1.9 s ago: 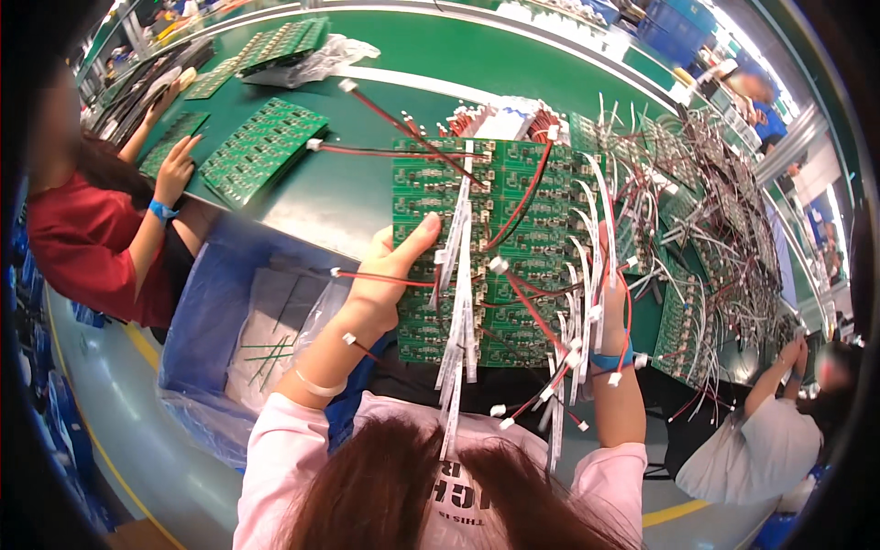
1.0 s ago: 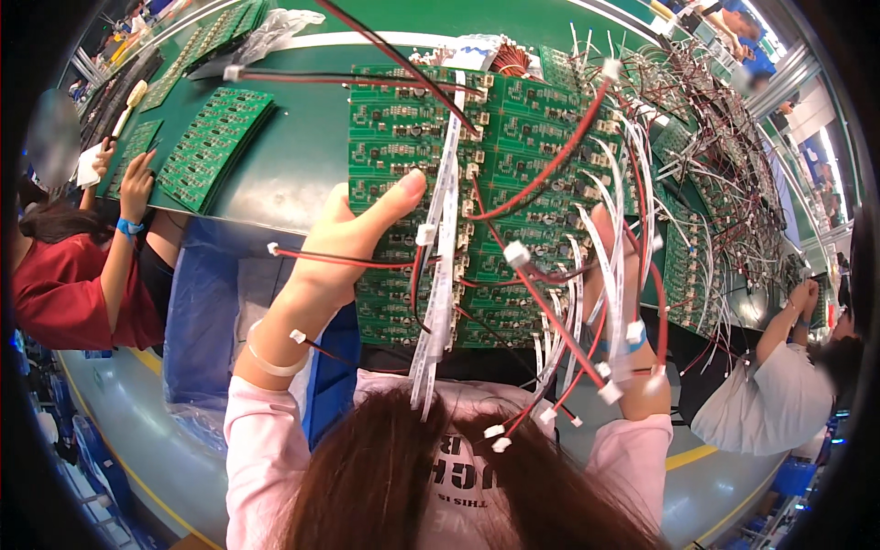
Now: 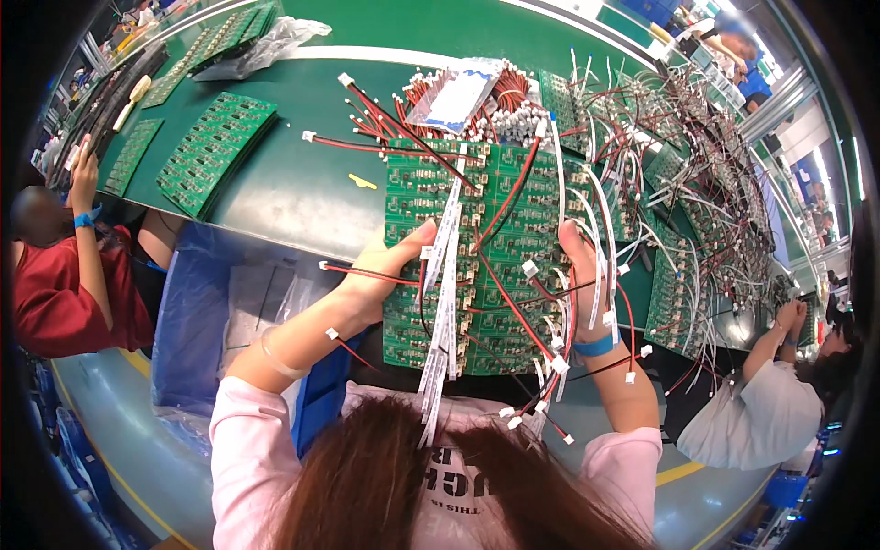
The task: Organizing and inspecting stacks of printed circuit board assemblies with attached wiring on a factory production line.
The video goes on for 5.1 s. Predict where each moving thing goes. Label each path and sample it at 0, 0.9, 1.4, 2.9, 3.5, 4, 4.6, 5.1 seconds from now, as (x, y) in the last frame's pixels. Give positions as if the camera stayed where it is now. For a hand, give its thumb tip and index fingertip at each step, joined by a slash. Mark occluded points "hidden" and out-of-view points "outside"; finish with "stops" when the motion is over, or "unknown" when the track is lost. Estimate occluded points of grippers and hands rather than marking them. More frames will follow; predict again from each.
green wired circuit board, half of first panel: (429, 254) (427, 228) (437, 181) (468, 153) (485, 160) (587, 222) (532, 167) (541, 187)
green wired circuit board, half of first panel: (523, 258) (544, 232) (574, 192) (642, 196) (666, 256) (610, 230) (554, 183) (572, 205)
left hand: (432, 225)/(448, 229) (445, 257)/(443, 225) (467, 205)/(468, 181) (442, 111)/(467, 107) (504, 154)/(500, 175) (580, 189)/(609, 211) (564, 156)/(612, 172) (589, 202)/(618, 218)
right hand: (565, 232)/(550, 222) (560, 238)/(570, 249) (598, 190)/(598, 186) (667, 156)/(641, 151) (690, 209)/(669, 213) (642, 192)/(621, 168) (621, 191)/(603, 178) (613, 193)/(597, 196)

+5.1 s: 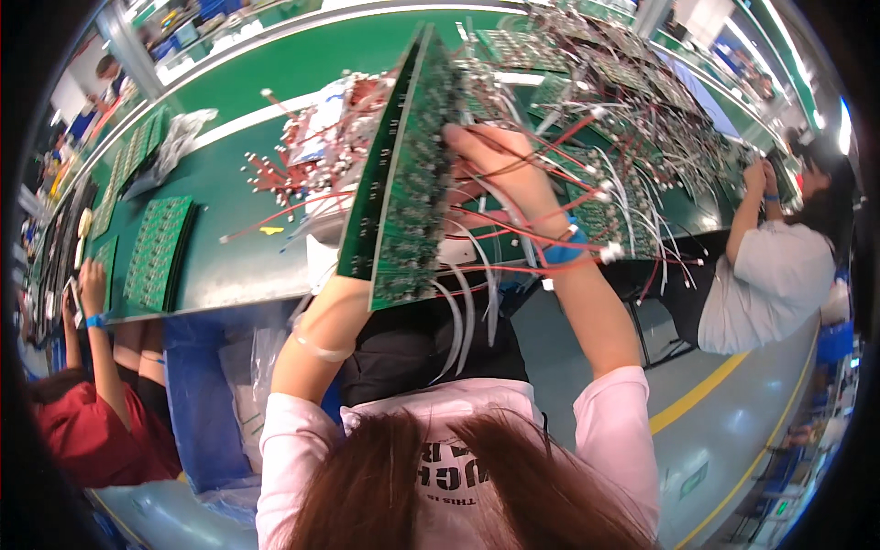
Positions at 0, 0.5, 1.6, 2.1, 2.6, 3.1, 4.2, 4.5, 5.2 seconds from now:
green wired circuit board, half of first panel: (374, 172) (487, 58) (653, 89) (703, 148) (798, 286) (779, 353) (695, 220) (727, 212) (738, 210)
green wired circuit board, half of first panel: (417, 172) (538, 79) (728, 182) (709, 222) (774, 271) (760, 353) (699, 251) (737, 260) (721, 226)
green wired circuit board, half of second panel: (600, 223) (600, 223) (600, 223) (600, 223) (610, 224) (672, 187) (472, 50) (311, 23) (246, 48)
green wired circuit board, half of second panel: hidden hidden (679, 192) (658, 197) (643, 201) (685, 172) (570, 71) (367, 30) hidden
left hand: (424, 163)/(462, 162) (523, 61)/(557, 76) (641, 68)/(633, 63) (676, 121)/(673, 126) (613, 260)/(628, 242) (669, 195)/(672, 188) outside outside (354, 32)/(367, 29)
right hand: (452, 142)/(447, 153) (589, 63)/(577, 94) (734, 155)/(726, 147) (724, 201)/(711, 175) (790, 290)/(790, 264) (785, 304)/(780, 287) (707, 236)/(695, 227) (747, 253)/(742, 250) (749, 223)/(746, 222)

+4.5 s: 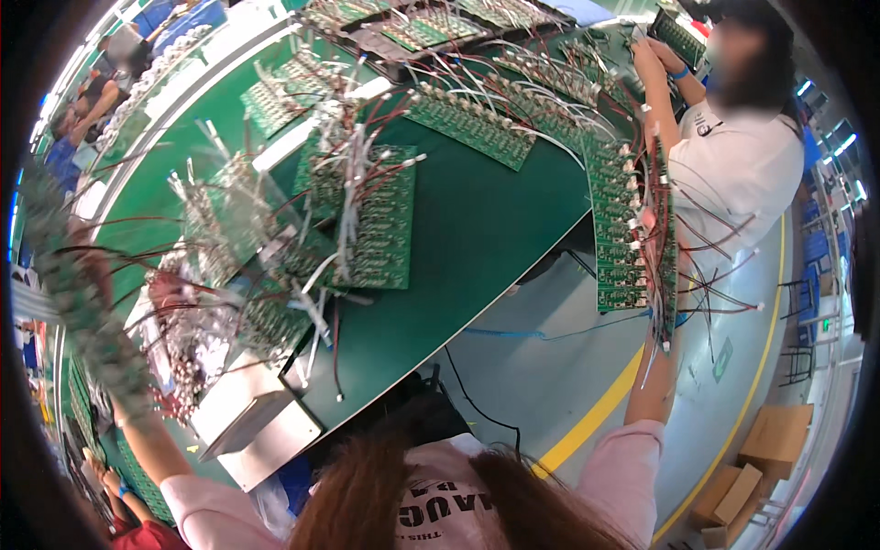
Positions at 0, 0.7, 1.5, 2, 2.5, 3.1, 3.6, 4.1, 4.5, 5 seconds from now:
green wired circuit board, half of first panel: (619, 227) (643, 173) outside (458, 41) (458, 52) stops
green wired circuit board, half of first panel: (663, 241) (626, 178) (585, 30) (479, 56) hidden hidden hidden hidden hidden hidden
green wired circuit board, half of second panel: (80, 296) (69, 337) (65, 370) (75, 454) (69, 388) (163, 383) (154, 415) (177, 401) (195, 402) (210, 408)
green wired circuit board, half of second panel: (99, 309) hidden hidden hidden (88, 366) (110, 477) (120, 501) (134, 469) (169, 431) (161, 493)
left hand: (83, 236)/(92, 218) (122, 227)/(130, 211) (78, 349)/(73, 329) (72, 423)/(62, 406) unknown
right hand: (676, 220)/(667, 225) (668, 158)/(662, 161) (615, 13)/(583, 2) (497, 29)/(492, 43) (543, 31)/(538, 16) (174, 245)/(167, 321) (169, 370)/(161, 361) (182, 357)/(178, 345) (212, 318)/(217, 347) (194, 389)/(190, 373)

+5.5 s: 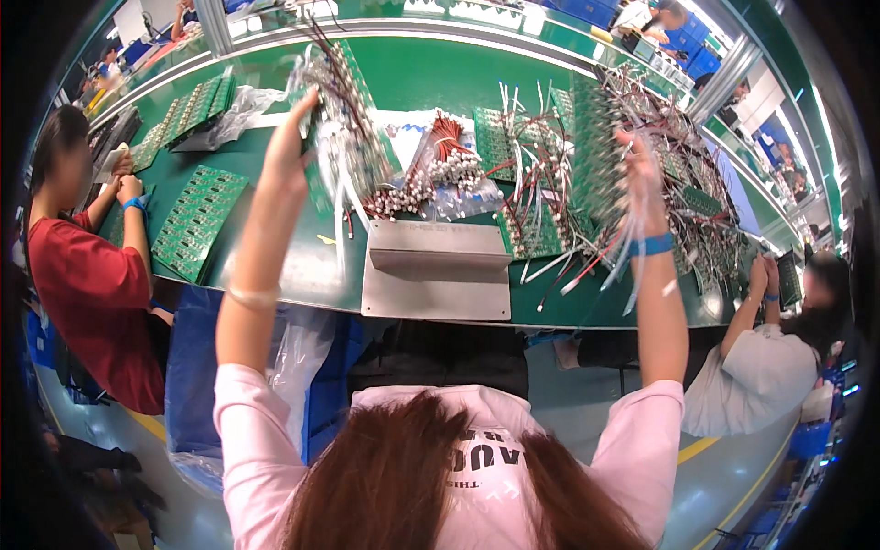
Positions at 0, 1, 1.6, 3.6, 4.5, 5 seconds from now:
green wired circuit board, half of second panel: (344, 121) (410, 73) stops
green wired circuit board, half of second panel: (598, 154) (449, 73) stops
full green circuit board panel with wires: (586, 117) (586, 117) (586, 117) (488, 97) (450, 172) (467, 163)
left hand: (316, 93)/(332, 95) (401, 69)/(403, 70) outside (469, 121)/(467, 112) (381, 189)/(386, 176) (380, 184)/(386, 170)
right hand: (628, 139)/(612, 133) (472, 68)/(467, 72) (620, 35)/(615, 40) (608, 173)/(560, 154) (534, 190)/(526, 179) (530, 193)/(529, 164)

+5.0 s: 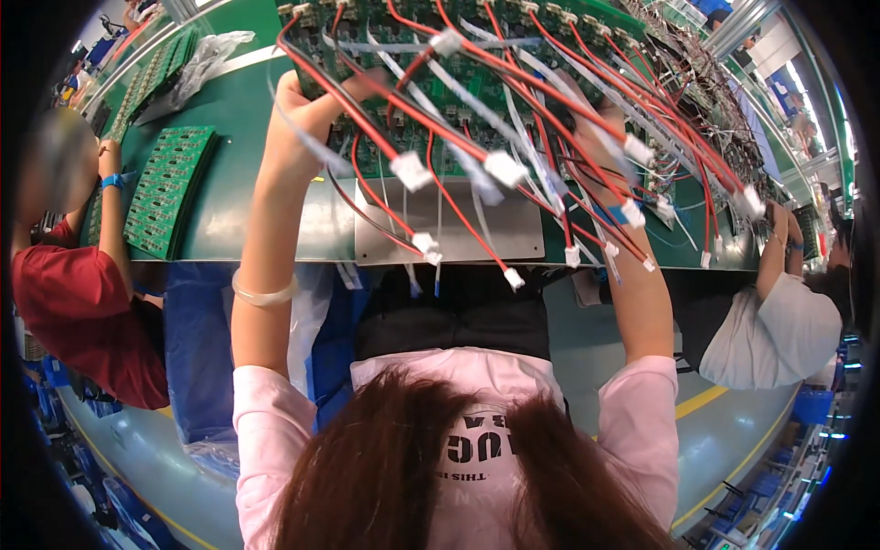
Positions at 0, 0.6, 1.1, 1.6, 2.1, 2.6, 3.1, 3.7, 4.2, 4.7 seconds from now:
full green circuit board panel with wires: (461, 76) (439, 74) (461, 241) (509, 59) (538, 71) (592, 73) (504, 100) (481, 139) (409, 15) (453, 53)
left hand: (353, 93)/(360, 76) (359, 110)/(357, 94) (372, 234)/(399, 211) (300, 96)/(331, 94) (369, 126)/(386, 134) (239, 244)/(252, 214) (209, 340)/(176, 282) (353, 121)/(377, 113) (359, 47)/(363, 39) (176, 66)/(221, 6)
right hand: (544, 98)/(536, 69) (544, 133)/(523, 91) (542, 235)/(522, 210) (569, 108)/(558, 94) (613, 126)/(597, 109) (672, 154)/(656, 119) (618, 153)/(578, 133) (564, 149)/(561, 122) (516, 101)/(486, 71) (592, 60)/(578, 51)

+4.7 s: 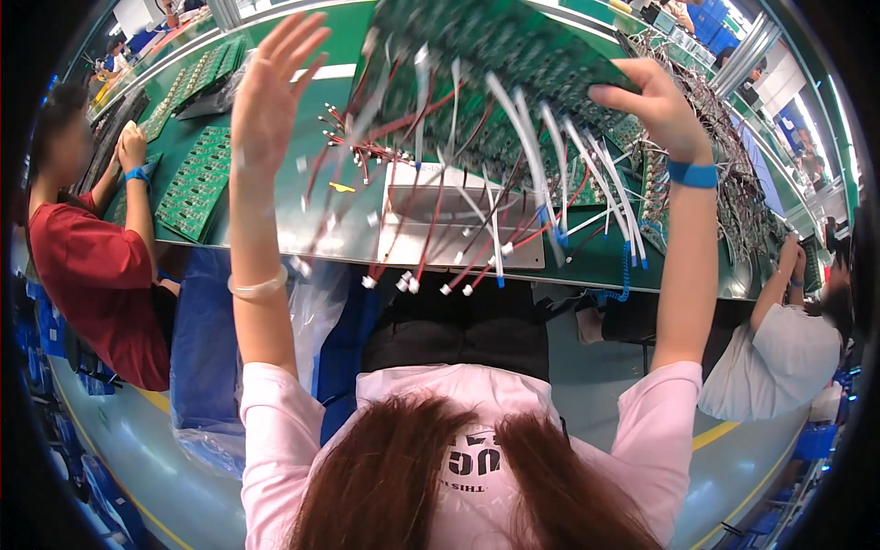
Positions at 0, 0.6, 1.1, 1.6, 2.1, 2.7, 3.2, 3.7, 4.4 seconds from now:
full green circuit board panel with wires: (488, 89) (464, 80) (482, 117) (482, 111) (473, 105) (471, 108) (466, 267) (491, 131) (523, 123)
left hand: (266, 57)/(304, 17) (363, 76)/(375, 64) (398, 100)/(406, 92) (396, 97)/(406, 86) (380, 93)/(391, 81) (400, 129)/(403, 111) (416, 273)/(443, 247) (377, 68)/(416, 69) (450, 142)/(454, 147)
right hand: (601, 99)/(590, 92) (612, 85)/(594, 81) (571, 123)/(566, 125) (584, 127)/(577, 120) (584, 125)/(578, 115) (556, 149)/(545, 134) (544, 263)/(525, 253) (594, 112)/(581, 108) (615, 168)/(594, 149)

